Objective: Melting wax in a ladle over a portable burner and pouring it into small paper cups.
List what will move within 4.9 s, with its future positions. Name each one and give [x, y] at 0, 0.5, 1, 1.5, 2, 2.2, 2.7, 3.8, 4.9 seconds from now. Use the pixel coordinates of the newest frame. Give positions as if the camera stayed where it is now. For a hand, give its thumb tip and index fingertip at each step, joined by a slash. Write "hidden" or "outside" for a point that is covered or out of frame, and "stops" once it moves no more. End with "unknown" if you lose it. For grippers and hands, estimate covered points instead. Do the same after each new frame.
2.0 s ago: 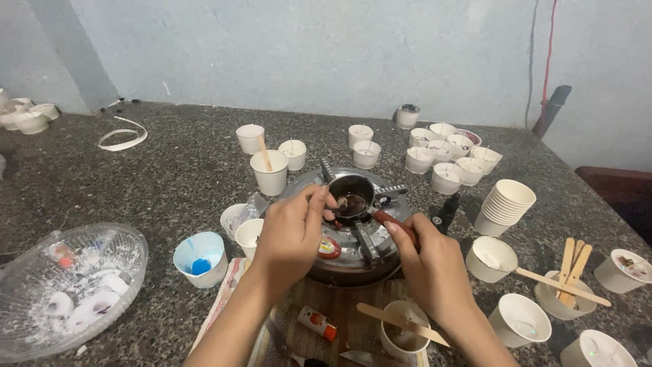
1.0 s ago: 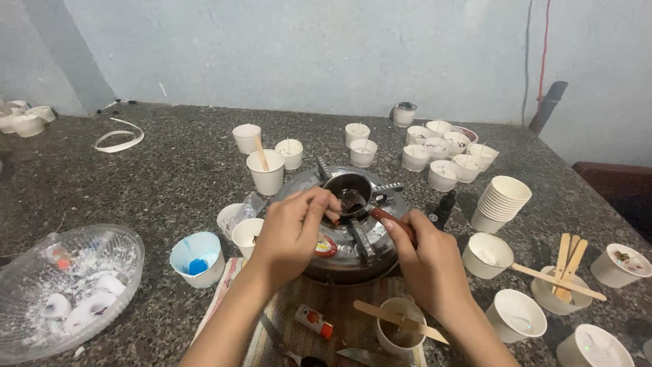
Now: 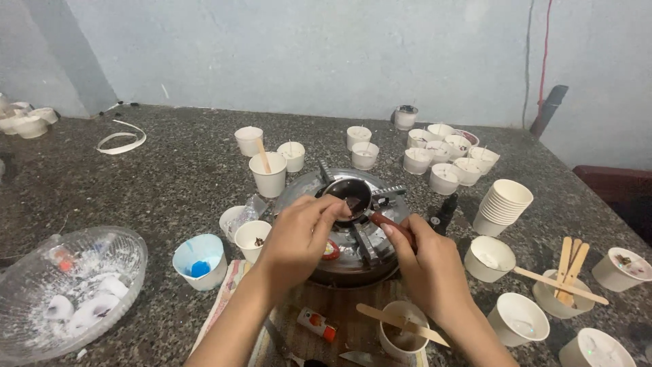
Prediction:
metal spoon: [349, 207] [341, 209] [346, 207] [345, 208] [338, 202] [344, 209] [339, 207] [335, 205] [326, 191]
left hand: [336, 207]/[348, 218] [325, 200]/[332, 222] [333, 205]/[343, 210] [329, 200]/[336, 223] [323, 201]/[330, 207] [331, 203]/[341, 211] [323, 196]/[330, 219] [309, 185]/[324, 201] [280, 175]/[303, 187]

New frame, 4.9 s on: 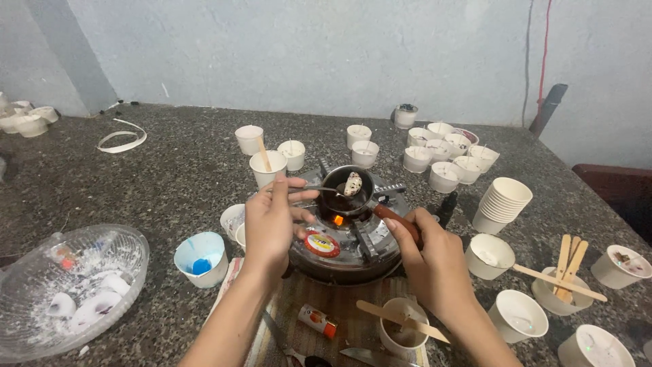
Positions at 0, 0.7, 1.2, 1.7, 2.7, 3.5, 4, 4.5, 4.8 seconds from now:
small metal ladle with wooden handle: [350, 192] [350, 187] [380, 190] [440, 239] [437, 280] [433, 281] stops
metal spoon: [326, 190] [321, 186] [340, 191] [388, 225] [402, 255] [406, 260] [404, 262] stops
left hand: [280, 174]/[304, 186] [272, 170]/[296, 182] [291, 171]/[317, 184] [346, 197]/[370, 217] [370, 219]/[388, 243] [369, 220]/[385, 245] [366, 217]/[385, 245] [362, 213]/[380, 242] [363, 214]/[378, 242]
right hand: [390, 223]/[406, 242] [393, 220]/[405, 240] [435, 227]/[446, 251] [509, 297]/[494, 287] [504, 335]/[511, 319] [499, 338]/[511, 317] [499, 346]/[504, 318] [495, 350]/[512, 325] [492, 351]/[506, 328]

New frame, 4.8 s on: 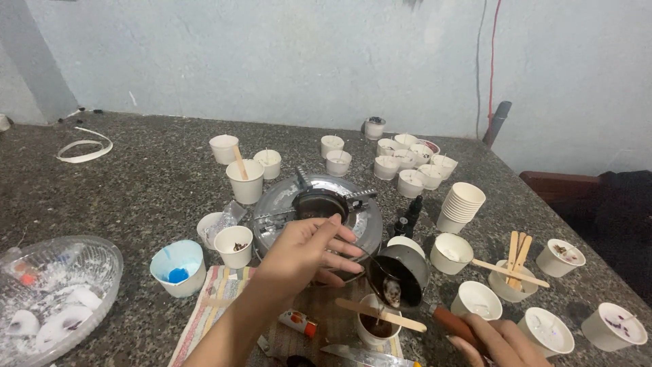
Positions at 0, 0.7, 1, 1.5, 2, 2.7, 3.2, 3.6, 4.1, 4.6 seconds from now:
small metal ladle with wooden handle: [400, 278] [409, 271] [411, 267] [405, 260] [409, 260] [405, 244] [348, 199] [334, 195] [332, 196] [387, 198]
metal spoon: [374, 260] [363, 251] [346, 259] [362, 266] [356, 264] [364, 223] [331, 196] [324, 198] [325, 203] [354, 209]
left hand: [339, 216]/[353, 241] [311, 198]/[336, 225] [309, 197]/[328, 236] [330, 205]/[346, 246] [319, 203]/[335, 239] [308, 201]/[337, 220] [308, 204]/[318, 209] [305, 203]/[314, 200] [299, 192]/[316, 207] [322, 205]/[314, 170]
right hand: [456, 338]/[466, 316] [467, 319]/[465, 305] [473, 312]/[467, 310] [463, 302]/[460, 298] [474, 298]/[463, 298] [466, 287]/[456, 283] [394, 228]/[388, 222] [379, 223]/[376, 216] [377, 228]/[371, 220] [446, 225]/[435, 224]

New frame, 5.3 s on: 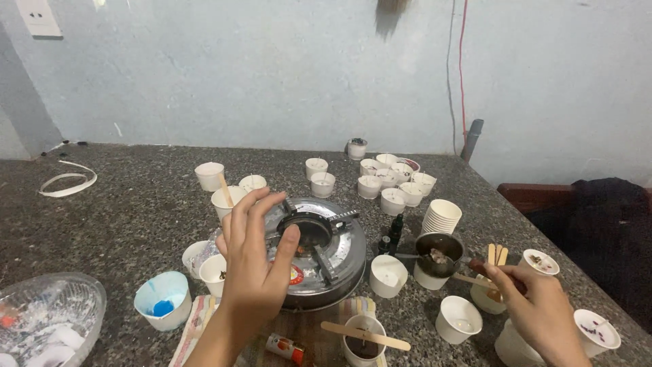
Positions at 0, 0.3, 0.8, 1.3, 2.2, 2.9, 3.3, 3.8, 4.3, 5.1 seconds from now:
paper cup with wick and wooden stick across it: [364, 341] [364, 341] [364, 341] [364, 341] [364, 341] [364, 341] [368, 338] [410, 339] stops
left hand: [290, 231]/[285, 198] [292, 230]/[287, 199] [299, 233]/[293, 205] [299, 234]/[297, 209] [301, 236]/[300, 214] [296, 234]/[295, 208] [293, 232]/[291, 207] [294, 234]/[291, 206] [293, 233]/[289, 205] [228, 226]/[223, 198]
right hand: [490, 270]/[481, 273] [490, 264]/[483, 273] [490, 269]/[477, 269] [483, 273]/[477, 278] [488, 288]/[480, 270] outside/[356, 304] [371, 361]/[342, 290] outside/[384, 296] outside/[390, 288] [438, 312]/[431, 262]

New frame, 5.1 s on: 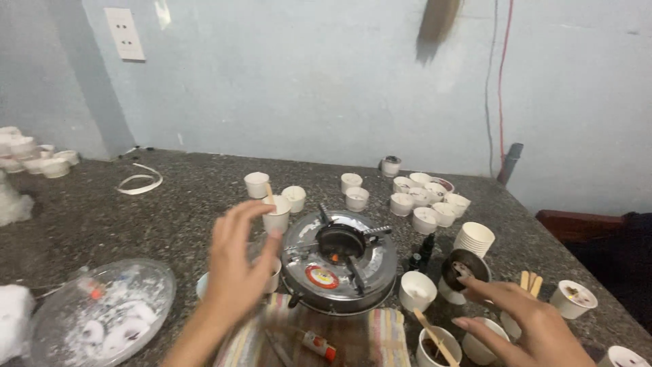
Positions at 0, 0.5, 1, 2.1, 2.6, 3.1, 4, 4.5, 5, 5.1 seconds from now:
light blue cup of blue gel fuel: [202, 285] [202, 285] [202, 285] [251, 316] [253, 313] [252, 317] [252, 313] [256, 315] stops
black-handled scissors: [282, 354] [282, 354] [282, 354] [273, 331] [265, 336] [264, 343] [279, 330] [292, 336] [282, 325] [281, 326]
left hand: [275, 233]/[271, 208] [134, 274]/[137, 272] [237, 306]/[215, 246] [270, 334]/[227, 271] [267, 336]/[223, 269] [262, 335]/[227, 270] [267, 330]/[228, 267] [270, 336]/[236, 271] stops

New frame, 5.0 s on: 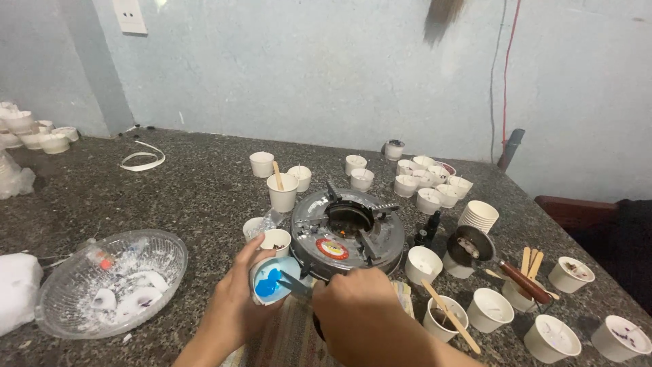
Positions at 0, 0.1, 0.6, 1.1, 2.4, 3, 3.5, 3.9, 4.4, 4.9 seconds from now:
black-handled scissors: [301, 288] [300, 289] [302, 286] [374, 265] [410, 240] [389, 229] [384, 217] [390, 220] [366, 314] [372, 342]
orange and white lighter: [330, 310] [330, 310] [330, 310] [330, 310] [350, 229] [318, 259] [300, 274] [310, 284] [331, 298] [352, 311]
small piece of blue gel fuel: [275, 275] [276, 275] [276, 271] [327, 230] [364, 203] [357, 217] [341, 216] hidden hidden hidden
left hand: [285, 299]/[259, 235] [284, 302]/[260, 235] [288, 300]/[262, 234] [295, 286]/[275, 253] [346, 209]/[351, 239] [307, 237]/[326, 280] [292, 253]/[307, 294] [303, 270]/[311, 307] [357, 325]/[343, 320] [365, 315]/[336, 308]
right hand: [330, 316]/[333, 310] [332, 312]/[333, 313] [328, 304]/[335, 302] [389, 293]/[381, 262] [422, 256]/[409, 237] [394, 243]/[393, 233] [393, 231]/[392, 222] [398, 237]/[394, 226] [368, 325]/[368, 311] [485, 271]/[504, 268]

